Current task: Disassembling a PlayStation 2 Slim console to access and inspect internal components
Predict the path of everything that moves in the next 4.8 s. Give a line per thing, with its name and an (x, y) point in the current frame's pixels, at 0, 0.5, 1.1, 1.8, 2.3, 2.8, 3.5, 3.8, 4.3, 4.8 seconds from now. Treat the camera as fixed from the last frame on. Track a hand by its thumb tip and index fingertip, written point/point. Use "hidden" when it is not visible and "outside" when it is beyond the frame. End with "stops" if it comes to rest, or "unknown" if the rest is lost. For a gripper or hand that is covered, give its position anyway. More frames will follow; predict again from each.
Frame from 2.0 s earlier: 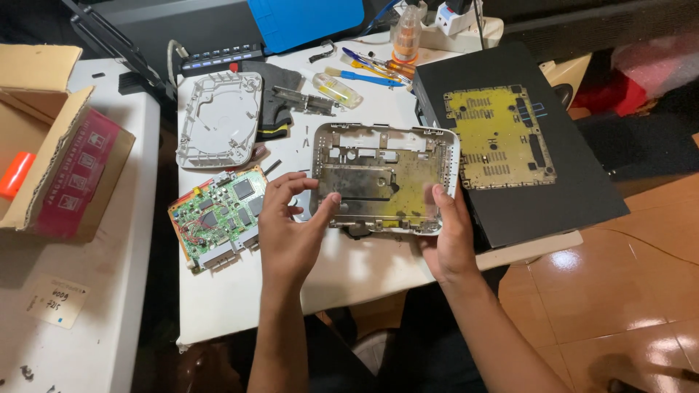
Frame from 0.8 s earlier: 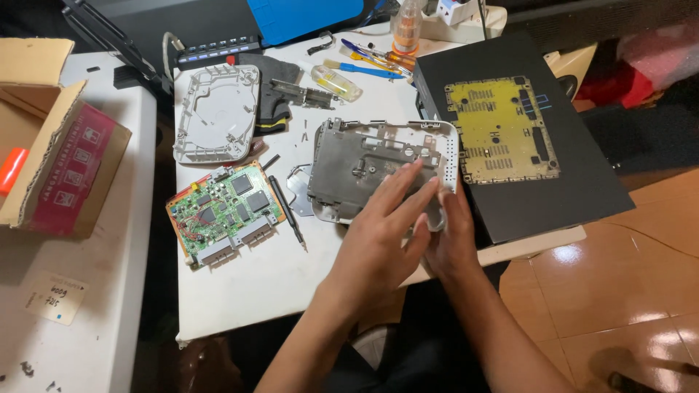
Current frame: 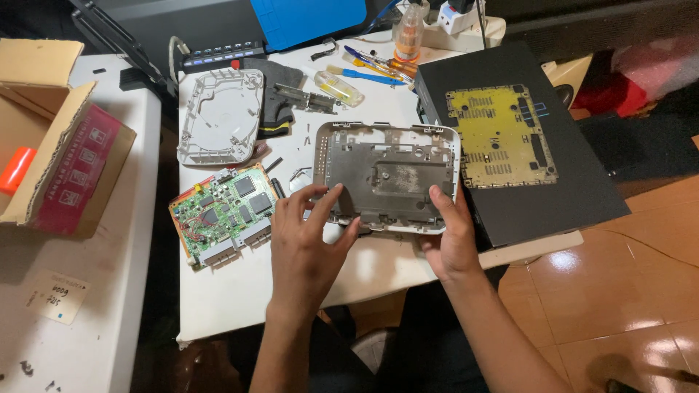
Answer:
white plastic console bottom shell: (387, 178) (387, 176) (384, 178) (381, 184) (373, 191) (373, 193) (379, 188) stops
gray metal shield plate: (389, 182) (387, 180) (381, 182) (380, 192) (379, 196) (378, 198) (382, 194) (380, 196) (378, 196) (374, 198)
left hand: (356, 222)/(340, 186) (348, 215)/(349, 197) (320, 201)/(302, 173) (334, 200)/(313, 182) (323, 201)/(294, 176) (315, 206)/(305, 184) (323, 202)/(320, 195) (327, 201)/(320, 192) (324, 203)/(316, 200) (322, 206)/(310, 191)
right hand: (435, 189)/(444, 163) (435, 185)/(450, 158) (432, 189)/(450, 163) (438, 193)/(447, 168) (423, 198)/(435, 168) (422, 200)/(432, 173) (437, 188)/(444, 163) (430, 193)/(437, 164) (433, 187)/(440, 159) (436, 191)/(442, 163)

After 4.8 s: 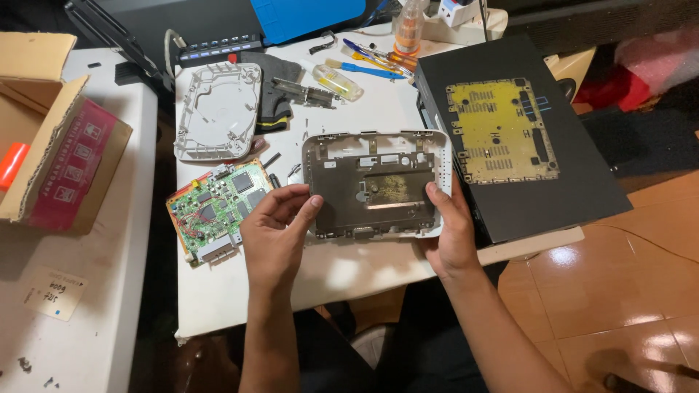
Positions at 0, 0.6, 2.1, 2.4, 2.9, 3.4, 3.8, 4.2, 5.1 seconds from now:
white plastic console bottom shell: (377, 184) (377, 184) (396, 170) (390, 171) (388, 170) (382, 176) (381, 184) stops
gray metal shield plate: (371, 193) (369, 199) (374, 171) (374, 173) (378, 175) (379, 175) (381, 188) (374, 188) (376, 189)
left hand: (319, 201)/(307, 186) (315, 203)/(323, 205) (365, 212)/(351, 194) (380, 212)/(353, 200) (347, 200)/(317, 201) (343, 187)/(310, 161) (316, 184)/(310, 163) (317, 189)/(299, 159) (324, 197)/(305, 188)
right hand: (434, 186)/(440, 158) (439, 180)/(444, 154) (428, 177)/(440, 153) (417, 187)/(430, 157) (425, 193)/(437, 171) (424, 196)/(435, 168) (422, 201)/(434, 170) (419, 200)/(430, 177) (426, 192)/(433, 169)

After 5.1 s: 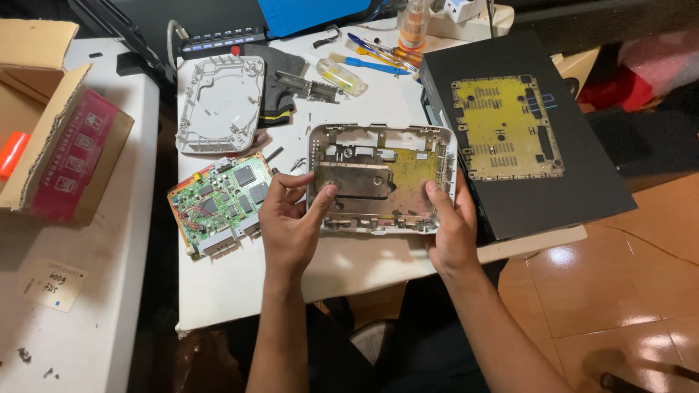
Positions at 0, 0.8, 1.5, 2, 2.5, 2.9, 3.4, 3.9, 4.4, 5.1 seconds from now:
left hand: (327, 191)/(308, 183) (329, 188)/(315, 177) (334, 201)/(316, 185) (322, 183)/(315, 183) (329, 183)/(318, 177) (325, 174)/(316, 160) (327, 190)/(321, 189) (334, 179)/(328, 175) (325, 181)/(322, 181) (315, 179)/(320, 183)
right hand: (430, 188)/(437, 166) (433, 184)/(442, 161) (434, 184)/(445, 159) (455, 170)/(450, 152) (457, 174)/(453, 155) (420, 188)/(441, 160) (439, 182)/(450, 159) (447, 180)/(440, 162) (437, 183)/(443, 161) (434, 178)/(440, 158)

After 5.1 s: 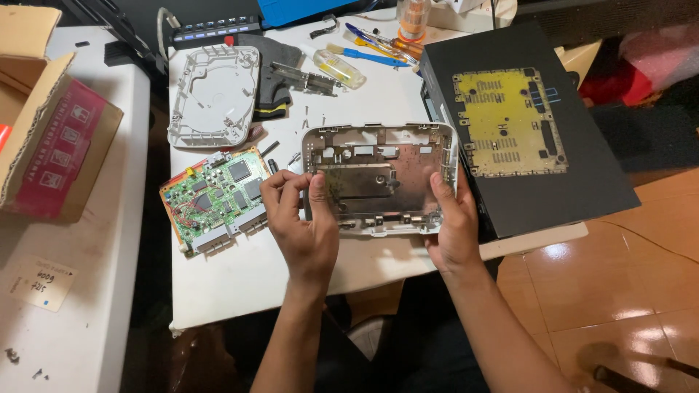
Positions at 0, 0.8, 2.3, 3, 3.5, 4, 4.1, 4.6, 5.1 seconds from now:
white plastic console bottom shell: (380, 179) (380, 178) (375, 181) (374, 180) (372, 189) (370, 196) (372, 197) (376, 190) (376, 197)
gray metal shield plate: (380, 183) (376, 184) (375, 190) (378, 192) (378, 201) (372, 200) (373, 201) (376, 200) (379, 201)
left hand: (313, 175)/(319, 180) (312, 180)/(314, 189) (309, 193)/(298, 171) (320, 191)/(308, 177) (315, 195)/(307, 181) (314, 198)/(304, 180) (312, 201)/(291, 176) (322, 195)/(321, 189) (327, 199)/(322, 193)
right hand: (436, 175)/(442, 154) (432, 183)/(444, 157) (429, 178)/(434, 167) (428, 183)/(434, 162) (426, 186)/(429, 170) (419, 186)/(432, 168) (419, 185)/(429, 166) (423, 190)/(435, 172) (421, 189)/(432, 175)

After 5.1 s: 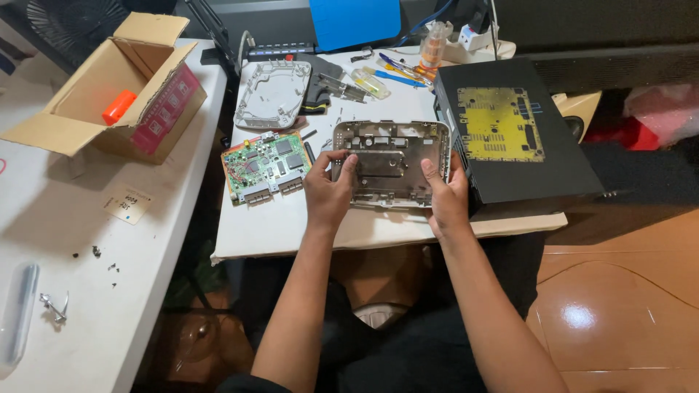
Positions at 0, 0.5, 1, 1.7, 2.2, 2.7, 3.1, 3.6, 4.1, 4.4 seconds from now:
gray metal shield plate: (393, 167) (393, 167) (393, 168) (393, 168) (393, 169) (389, 168) (388, 166) (396, 166) (390, 163) (350, 93)
left hand: (353, 161)/(350, 158) (352, 160)/(351, 156) (354, 158)/(352, 152) (353, 156)/(351, 153) (350, 156)/(351, 157) (347, 153)/(349, 157) (342, 152)/(346, 156) (332, 164)/(341, 138) (341, 154)/(351, 155) (309, 127)/(313, 130)
right hand: (427, 160)/(436, 150) (429, 161)/(438, 150) (430, 157)/(438, 150) (425, 157)/(435, 155) (436, 157)/(439, 154) (440, 159)/(437, 158) (434, 160)/(434, 156) (442, 158)/(442, 156) (446, 150)/(435, 148) (449, 150)/(439, 145)

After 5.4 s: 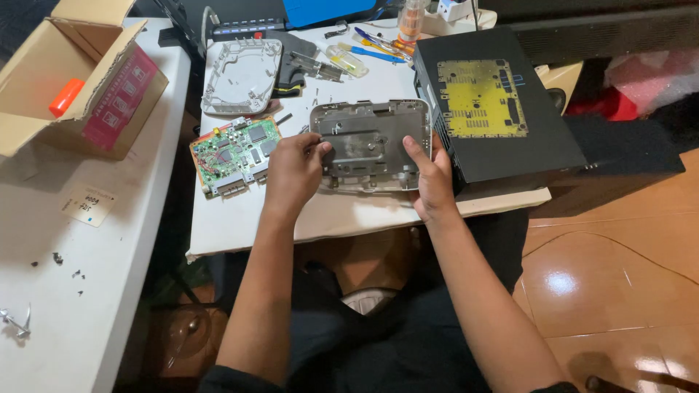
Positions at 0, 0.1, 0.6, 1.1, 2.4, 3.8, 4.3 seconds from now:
left hand: (327, 142)/(325, 141) (322, 144)/(324, 141) (327, 150)/(320, 147) (327, 146)/(314, 137) (330, 156)/(322, 158) (321, 149)/(299, 138) (323, 150)/(312, 136)

